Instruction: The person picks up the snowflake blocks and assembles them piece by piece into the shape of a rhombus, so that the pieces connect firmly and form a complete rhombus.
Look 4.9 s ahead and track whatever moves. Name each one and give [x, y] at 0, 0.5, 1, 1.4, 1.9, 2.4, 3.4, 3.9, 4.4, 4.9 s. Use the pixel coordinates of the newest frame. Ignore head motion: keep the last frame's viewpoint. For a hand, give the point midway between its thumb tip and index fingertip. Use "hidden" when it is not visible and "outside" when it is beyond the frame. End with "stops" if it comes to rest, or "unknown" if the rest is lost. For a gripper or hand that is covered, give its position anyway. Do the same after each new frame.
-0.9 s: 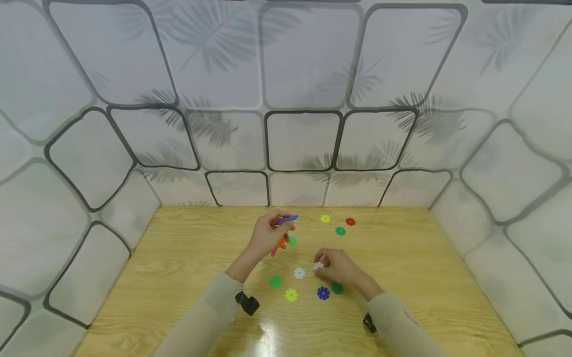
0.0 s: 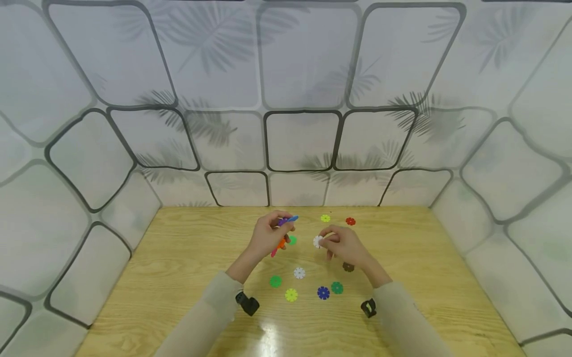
white snowflake block: [318, 242] [316, 231] [313, 223] [311, 219] [307, 219] [306, 220] [304, 224] stops
right hand: [318, 240] [316, 228] [313, 219] [311, 215] [308, 215] [307, 215] [304, 219] [303, 221] [310, 221] [324, 231]

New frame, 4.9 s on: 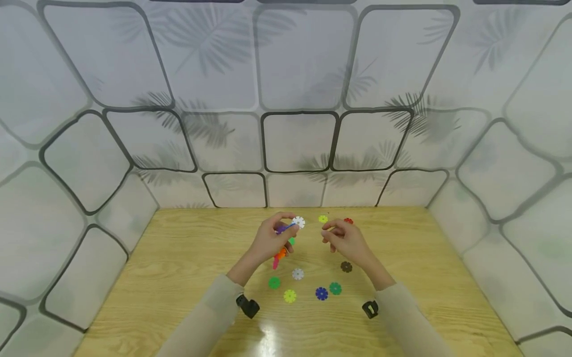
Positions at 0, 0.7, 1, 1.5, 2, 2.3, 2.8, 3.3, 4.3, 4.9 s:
brown snowflake block: [346, 267] [346, 267] [346, 267] [346, 267] [344, 268] [344, 266] [345, 266] [344, 267] [327, 235] [318, 227]
right hand: [321, 232] [332, 245] [335, 249] [342, 256] [343, 264] [343, 266] [343, 266] [344, 263] [329, 234] [322, 225]

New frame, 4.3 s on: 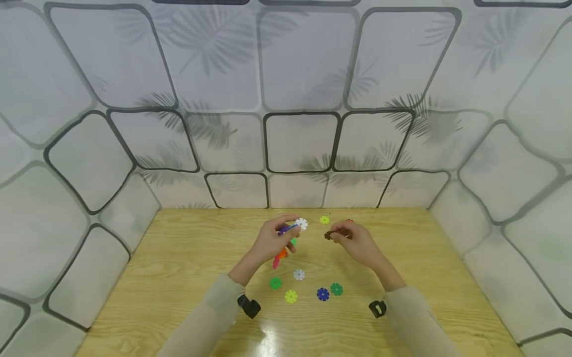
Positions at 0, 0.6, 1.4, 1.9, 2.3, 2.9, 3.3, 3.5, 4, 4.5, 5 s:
white snowflake block: [301, 224] [302, 225] [303, 225] [303, 226] [303, 226] [298, 228] [296, 228] [293, 226] [290, 224] [285, 221] [281, 220]
brown snowflake block: [329, 235] [320, 227] [313, 223] [312, 222] [310, 223] [306, 224] [305, 226] [303, 222] [299, 219] [295, 216] [290, 215]
left hand: [300, 223] [302, 224] [303, 225] [303, 225] [303, 225] [307, 227] [305, 227] [302, 225] [298, 222] [293, 219] [289, 219]
right hand: [331, 234] [323, 226] [315, 223] [312, 222] [311, 222] [307, 224] [307, 224] [310, 224] [309, 243] [302, 260] [299, 271]

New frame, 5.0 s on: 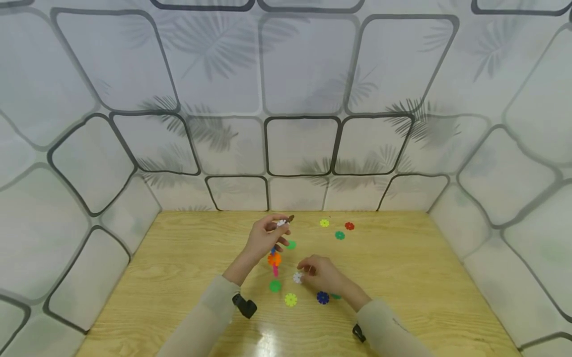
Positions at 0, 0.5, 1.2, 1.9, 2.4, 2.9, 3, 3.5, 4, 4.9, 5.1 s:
multicolored snowflake block chain: [274, 247] [275, 248] [274, 250] [272, 253] [272, 253] [272, 254] [272, 254] [275, 255] [275, 256] stops
white snowflake block: [282, 223] [282, 224] [282, 226] [282, 228] [283, 229] [282, 228] [282, 229] [285, 232] [286, 233] stops
brown snowflake block: [290, 218] [291, 219] [291, 221] [292, 225] [293, 226] [292, 226] [293, 226] [294, 229] stops
white snowflake block: [299, 278] [299, 277] [300, 277] [302, 276] [308, 258] [310, 240] [310, 237] [310, 228] [306, 226] stops
left hand: [289, 222] [290, 223] [290, 224] [293, 227] [293, 228] [292, 227] [293, 228] [295, 233] stops
right hand: [299, 274] [296, 276] [297, 278] [301, 273] [308, 255] [311, 238] [311, 234] [312, 225] [308, 222] stops

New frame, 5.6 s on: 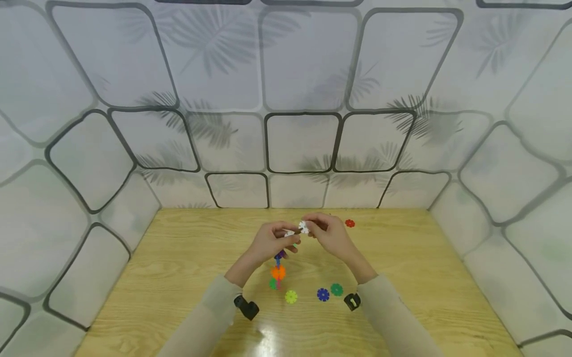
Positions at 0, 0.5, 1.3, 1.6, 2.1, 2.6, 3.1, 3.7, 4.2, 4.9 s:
brown snowflake block: [299, 232] hidden hidden hidden hidden hidden hidden [285, 230] stops
white snowflake block: [304, 227] [303, 229] [299, 222] [297, 220] [292, 220] stops
dark green snowflake block: [336, 290] [336, 290] [336, 290] [336, 290] [336, 290] [336, 290] [336, 289] [336, 288] [331, 273] [316, 240]
left hand: [300, 234] [301, 232] [297, 226] [295, 225] [290, 223] [291, 221] [291, 218] stops
right hand: [304, 221] [304, 223] [312, 225] [318, 235] [327, 248] [332, 267] [332, 285] [333, 287] [331, 272] [316, 243]

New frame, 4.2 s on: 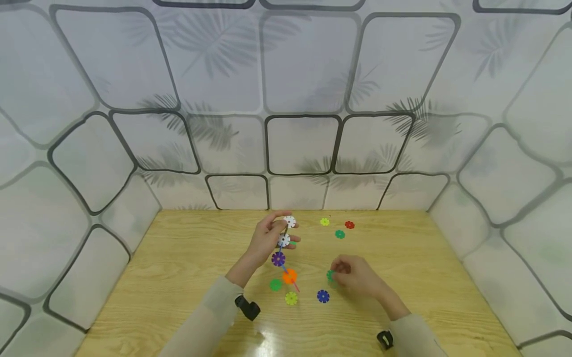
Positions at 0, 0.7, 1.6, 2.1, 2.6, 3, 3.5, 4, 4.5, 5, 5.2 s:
multicolored snowflake block chain: [279, 259] [277, 258] [279, 260] [281, 260] [283, 261] [285, 262] [284, 263] [281, 261] [294, 263] [309, 263] [310, 263]
white snowflake block: [284, 240] [284, 241] [287, 242] [290, 243] [291, 243] [292, 243] [290, 243] [286, 241] [291, 243] [299, 247] [301, 249]
dark green snowflake block: [331, 275] [316, 241] [302, 236] [302, 233] [302, 231] [301, 231] stops
left hand: [290, 217] [290, 217] [294, 220] [295, 220] [296, 220] [295, 221] [294, 221] [291, 218] [291, 221] [299, 227] [302, 231]
right hand: [331, 274] [317, 244] [304, 240] [303, 238] [302, 237] [300, 237] [298, 236] [297, 238] [300, 235] stops

